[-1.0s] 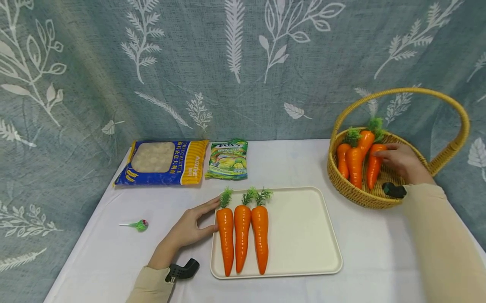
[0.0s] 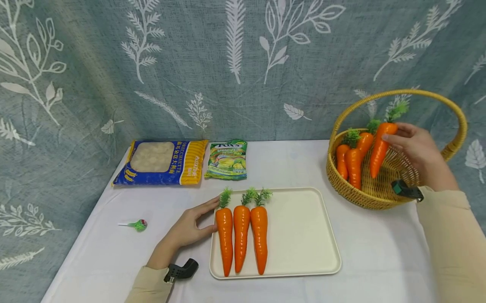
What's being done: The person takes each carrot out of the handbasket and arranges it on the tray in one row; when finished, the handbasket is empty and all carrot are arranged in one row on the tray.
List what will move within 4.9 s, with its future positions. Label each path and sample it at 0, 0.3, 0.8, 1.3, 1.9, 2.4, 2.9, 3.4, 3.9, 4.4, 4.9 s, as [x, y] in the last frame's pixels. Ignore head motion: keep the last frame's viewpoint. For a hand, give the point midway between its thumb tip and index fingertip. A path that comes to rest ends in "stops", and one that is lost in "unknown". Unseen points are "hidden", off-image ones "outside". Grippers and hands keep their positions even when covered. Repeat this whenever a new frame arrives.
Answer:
orange carrot with green top: [380, 147] [376, 151] [354, 168] [315, 197] [292, 219] [280, 231] [278, 235] stops
right hand: [373, 128] [368, 129] [346, 147] [307, 174] [281, 195] [269, 205] [266, 209] [264, 211] [266, 209] [273, 204] [296, 184]

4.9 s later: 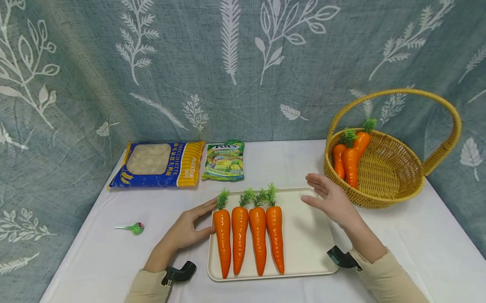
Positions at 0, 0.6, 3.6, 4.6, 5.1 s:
orange carrot with green top: [361, 144] [361, 144] hidden [371, 154] [349, 176]
right hand: [293, 185] [341, 155] unknown

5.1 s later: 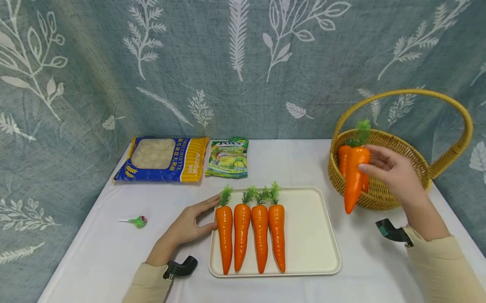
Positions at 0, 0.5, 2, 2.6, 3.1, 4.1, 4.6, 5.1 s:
orange carrot with green top: [355, 177] [319, 208] [295, 236] stops
right hand: [347, 157] [310, 184] [283, 211] [285, 210] [298, 199] [352, 158] [359, 137] [353, 145]

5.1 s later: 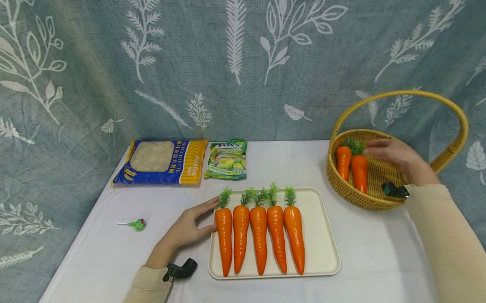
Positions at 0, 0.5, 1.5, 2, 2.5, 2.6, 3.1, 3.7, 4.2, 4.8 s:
orange carrot with green top: [360, 174] [360, 174] [359, 174] [363, 169] [369, 167] [370, 166] [374, 163] [358, 187] [325, 212] [312, 227]
right hand: [351, 146] [349, 160] [347, 162] [350, 154] [357, 148] [358, 146] [364, 143] [346, 166] [314, 190] [298, 205]

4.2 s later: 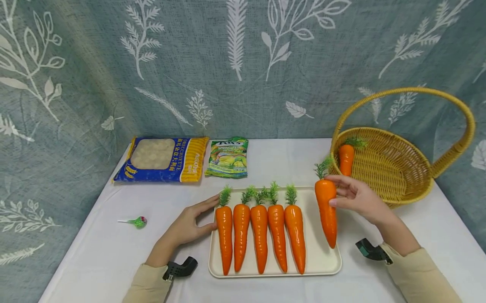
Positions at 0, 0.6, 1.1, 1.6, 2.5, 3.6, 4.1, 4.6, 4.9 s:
orange carrot with green top: [327, 210] [313, 226] [312, 232] stops
right hand: [316, 188] [299, 203] [297, 208] [296, 211] [297, 210] [314, 195] [339, 169] [350, 143] [346, 139]

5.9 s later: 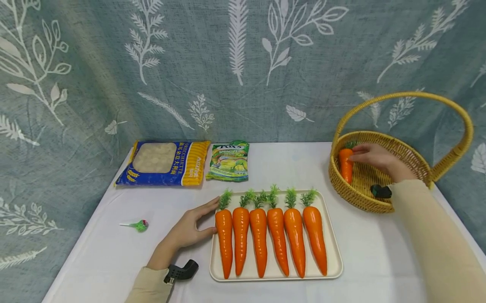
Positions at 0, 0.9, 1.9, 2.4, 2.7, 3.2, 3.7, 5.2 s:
orange carrot with green top: [346, 166] [346, 166] [355, 162] [364, 157] [369, 157] [366, 173] [347, 199] hidden
right hand: [336, 153] [334, 155] [341, 145] [349, 139] [357, 137] [353, 151] [334, 177] unknown

